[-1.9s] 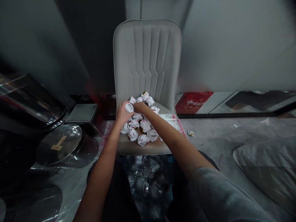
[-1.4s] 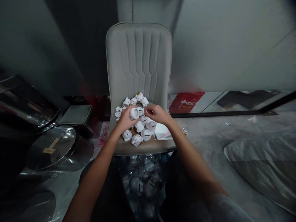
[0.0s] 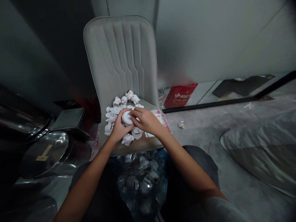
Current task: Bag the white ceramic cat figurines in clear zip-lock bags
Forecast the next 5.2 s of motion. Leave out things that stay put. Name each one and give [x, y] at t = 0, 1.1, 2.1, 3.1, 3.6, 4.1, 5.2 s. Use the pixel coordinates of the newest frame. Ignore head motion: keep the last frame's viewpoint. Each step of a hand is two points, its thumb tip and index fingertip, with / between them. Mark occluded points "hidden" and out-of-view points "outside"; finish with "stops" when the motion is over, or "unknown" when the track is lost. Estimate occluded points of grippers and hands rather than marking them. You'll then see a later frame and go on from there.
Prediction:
white ceramic cat figurine: [129, 95] [129, 95] [129, 95] [120, 105] [110, 107] [115, 107] [125, 115]
left hand: [135, 122]/[131, 110] [130, 119]/[126, 109] [133, 118]/[130, 108] [124, 110]/[116, 102] [113, 103]/[112, 103] [109, 101]/[112, 101] [119, 109]/[128, 109]
right hand: [130, 117]/[129, 117] [126, 117]/[124, 116] [131, 101]/[129, 100] [121, 105]/[121, 101] [122, 112]/[121, 111] [120, 111]/[119, 109] [133, 105]/[131, 106]

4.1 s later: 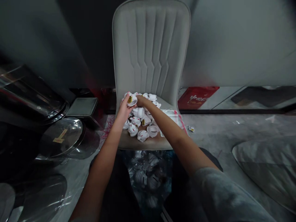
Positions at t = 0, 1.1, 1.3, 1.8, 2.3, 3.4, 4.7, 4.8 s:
white ceramic cat figurine: [131, 100] [145, 110] [142, 109] [147, 109] [147, 108] [147, 109] [142, 111] [140, 110]
white round stopper: hidden [158, 100] [147, 109] [148, 108] [146, 107] hidden hidden hidden
left hand: [128, 93]/[131, 94] [138, 103]/[148, 104] [136, 104]/[145, 103] [139, 104]/[147, 103] [140, 103]/[145, 102] [153, 108]/[144, 103] [147, 113]/[147, 106] [144, 110]/[144, 105]
right hand: [135, 105]/[133, 103] [157, 101]/[153, 102] [149, 110]/[146, 111] [150, 109]/[147, 109] [151, 109]/[149, 109] [152, 104]/[148, 105] [156, 99]/[153, 97] [150, 95]/[147, 93]

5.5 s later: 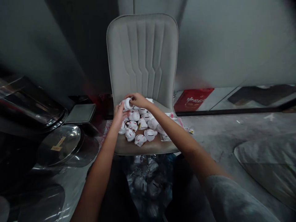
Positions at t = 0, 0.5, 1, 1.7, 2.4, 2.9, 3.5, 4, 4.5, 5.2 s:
white ceramic cat figurine: [127, 104] [122, 107] [126, 106] [142, 114] [142, 117] [142, 117] [144, 117] stops
white round stopper: hidden hidden [137, 100] [155, 112] [146, 116] [145, 117] [145, 116] [144, 115] [144, 115] hidden
left hand: [125, 102]/[125, 104] [123, 103]/[119, 104] [122, 103]/[125, 103] [137, 113]/[140, 108] [136, 111]/[140, 108] [136, 111]/[140, 108] [136, 113]/[140, 110] [137, 112]/[139, 110] [138, 111]/[141, 109] [149, 116]/[142, 114]
right hand: [131, 102]/[124, 100] [131, 112]/[127, 111] [135, 105]/[138, 103] [153, 115]/[153, 116] [150, 117]/[153, 122] [150, 116]/[154, 122] [146, 117]/[150, 119] [145, 117]/[145, 116] [146, 118]/[145, 117] [151, 115]/[147, 115]

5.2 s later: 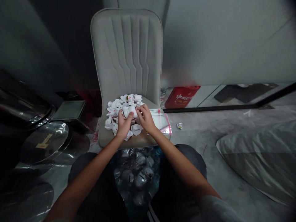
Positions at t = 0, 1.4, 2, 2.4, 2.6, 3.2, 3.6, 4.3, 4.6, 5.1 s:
white ceramic cat figurine: [130, 112] [122, 108] hidden hidden hidden hidden hidden hidden hidden hidden
white ceramic cat figurine: [138, 99] [127, 89] [119, 106] [122, 107] [124, 107] [129, 113] [127, 111] [125, 112] [125, 112] [123, 113]
white round stopper: hidden hidden hidden [140, 98] [142, 94] [130, 111] [128, 110] [126, 111] stops
left hand: [133, 111]/[128, 110] [128, 109]/[121, 101] [123, 111]/[119, 99] [126, 112]/[122, 102] [128, 110]/[123, 100] [133, 116]/[130, 107] [133, 114]/[127, 104] [131, 115]/[126, 105] [131, 115]/[124, 105] [129, 114]/[122, 105]
right hand: [136, 110]/[133, 111] [126, 93]/[124, 87] [138, 96]/[136, 96] [140, 99]/[139, 98] [142, 95]/[143, 95] [130, 113]/[131, 111] [127, 110]/[129, 110] [126, 113]/[127, 112] [126, 114]/[125, 112] [123, 114]/[125, 113]

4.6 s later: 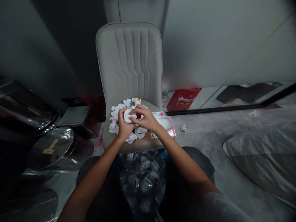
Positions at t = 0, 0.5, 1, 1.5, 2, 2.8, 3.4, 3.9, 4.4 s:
white ceramic cat figurine: [129, 116] [127, 117] [129, 114] [133, 113] [134, 113] hidden hidden hidden hidden
white ceramic cat figurine: [137, 102] [137, 102] [137, 102] [137, 102] [137, 102] [128, 105] [127, 108] [126, 108] [134, 118]
white round stopper: hidden hidden hidden hidden hidden hidden hidden [134, 100] [142, 115]
left hand: [134, 118]/[128, 109] [133, 118]/[126, 109] [132, 117]/[127, 105] [134, 118]/[130, 107] [137, 118]/[134, 107] [132, 114]/[124, 104] [130, 111]/[125, 102] [130, 112]/[126, 102] [142, 122]/[134, 111]
right hand: [130, 117]/[129, 116] [127, 117]/[128, 117] [130, 113]/[129, 112] [134, 109]/[132, 112] [143, 100]/[142, 100] [127, 110]/[130, 107] [136, 102]/[133, 101] [133, 102]/[133, 101] [141, 113]/[139, 115]

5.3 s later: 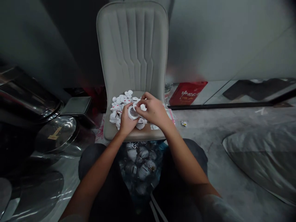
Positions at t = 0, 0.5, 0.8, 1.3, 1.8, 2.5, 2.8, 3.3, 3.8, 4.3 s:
white ceramic cat figurine: [133, 113] [130, 113] [130, 112] [129, 112] [131, 113] [130, 111] [129, 106] [131, 109] stops
white ceramic cat figurine: [132, 155] [132, 155] [132, 155] [132, 155] [132, 155] [132, 155] [132, 155] [132, 155] [135, 151] [136, 139]
white round stopper: [136, 107] [131, 111] [131, 111] [131, 111] [131, 112] [131, 110] [129, 106] hidden hidden hidden
left hand: [138, 115]/[133, 104] [135, 114]/[132, 105] [134, 114]/[131, 105] [133, 114]/[130, 105] [133, 114]/[132, 106] [132, 115]/[135, 105] [133, 112]/[126, 95] [127, 114]/[127, 109] [137, 159]/[136, 151] [137, 142]/[137, 133]
right hand: [136, 106]/[137, 109] [132, 111]/[133, 113] [131, 112]/[133, 112] [131, 111]/[133, 112] [133, 113]/[134, 114] [134, 111]/[131, 110] [136, 109]/[133, 108] [142, 115]/[140, 116] [142, 151]/[144, 153] [154, 140]/[148, 140]

